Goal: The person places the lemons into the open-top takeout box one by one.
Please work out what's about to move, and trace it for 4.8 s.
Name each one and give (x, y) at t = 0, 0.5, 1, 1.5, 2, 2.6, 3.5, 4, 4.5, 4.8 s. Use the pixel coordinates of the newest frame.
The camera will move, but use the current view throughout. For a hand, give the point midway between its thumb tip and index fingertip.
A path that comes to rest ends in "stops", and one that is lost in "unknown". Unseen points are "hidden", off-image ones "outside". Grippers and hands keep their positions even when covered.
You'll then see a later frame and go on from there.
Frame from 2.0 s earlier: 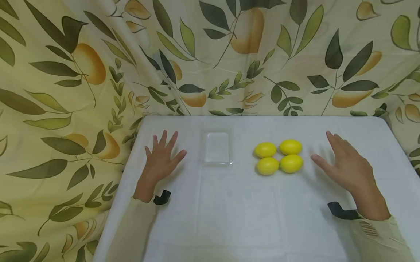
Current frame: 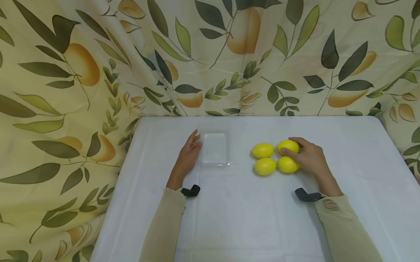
yellow lemon: (288, 148) (289, 147) (289, 140) (277, 135) (258, 131) (243, 130) (217, 129) (212, 132) (211, 135) (212, 135)
right hand: (293, 143) (294, 143) (293, 137) (282, 132) (263, 128) (247, 128) (221, 127) (217, 129) (216, 132) (217, 133)

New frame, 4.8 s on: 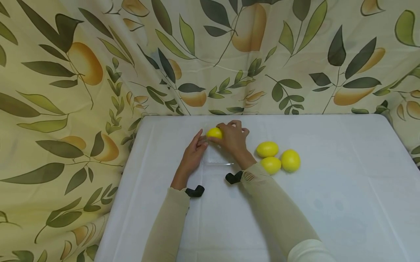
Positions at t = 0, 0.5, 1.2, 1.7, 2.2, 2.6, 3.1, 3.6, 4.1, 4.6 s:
right hand: (220, 133) (220, 133) (224, 130) (246, 121) (274, 126) (296, 133) (300, 149) (297, 154) (296, 158) (296, 159)

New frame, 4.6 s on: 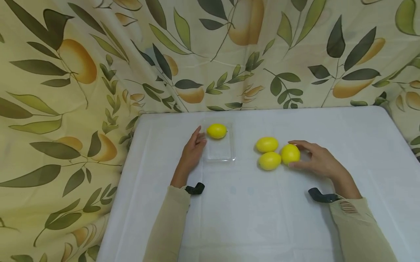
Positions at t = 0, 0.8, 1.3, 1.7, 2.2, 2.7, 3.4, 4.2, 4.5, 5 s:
yellow lemon: (291, 154) (292, 152) (286, 148) (277, 142) (260, 136) (245, 131) (230, 131) (218, 138) (216, 142) (213, 145)
right hand: (296, 153) (297, 151) (292, 147) (282, 141) (266, 135) (251, 130) (235, 129) (224, 138) (221, 142) (217, 145)

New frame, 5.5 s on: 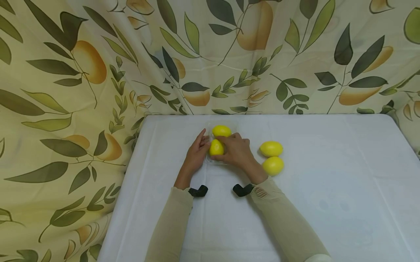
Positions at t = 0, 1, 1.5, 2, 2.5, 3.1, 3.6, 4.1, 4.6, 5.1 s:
right hand: (221, 148) (224, 146) (243, 136) (274, 131) (281, 139) (278, 144) stops

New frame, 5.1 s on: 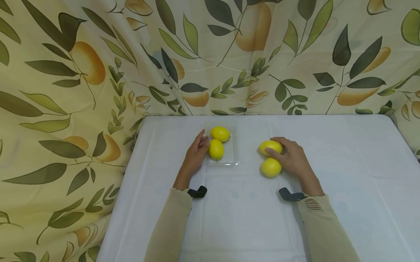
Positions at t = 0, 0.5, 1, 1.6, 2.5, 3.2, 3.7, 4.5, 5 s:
yellow lemon: (271, 148) (269, 144) (262, 140) (246, 138) (232, 141) (229, 141) stops
right hand: (276, 144) (274, 141) (265, 138) (249, 135) (236, 139) (235, 139) (234, 140) stops

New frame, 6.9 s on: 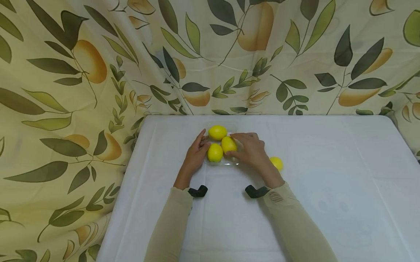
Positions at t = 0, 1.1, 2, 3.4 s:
yellow lemon: (276, 164) (276, 164) (272, 168) (270, 158)
right hand: (236, 144) (275, 149) (279, 166) (273, 156)

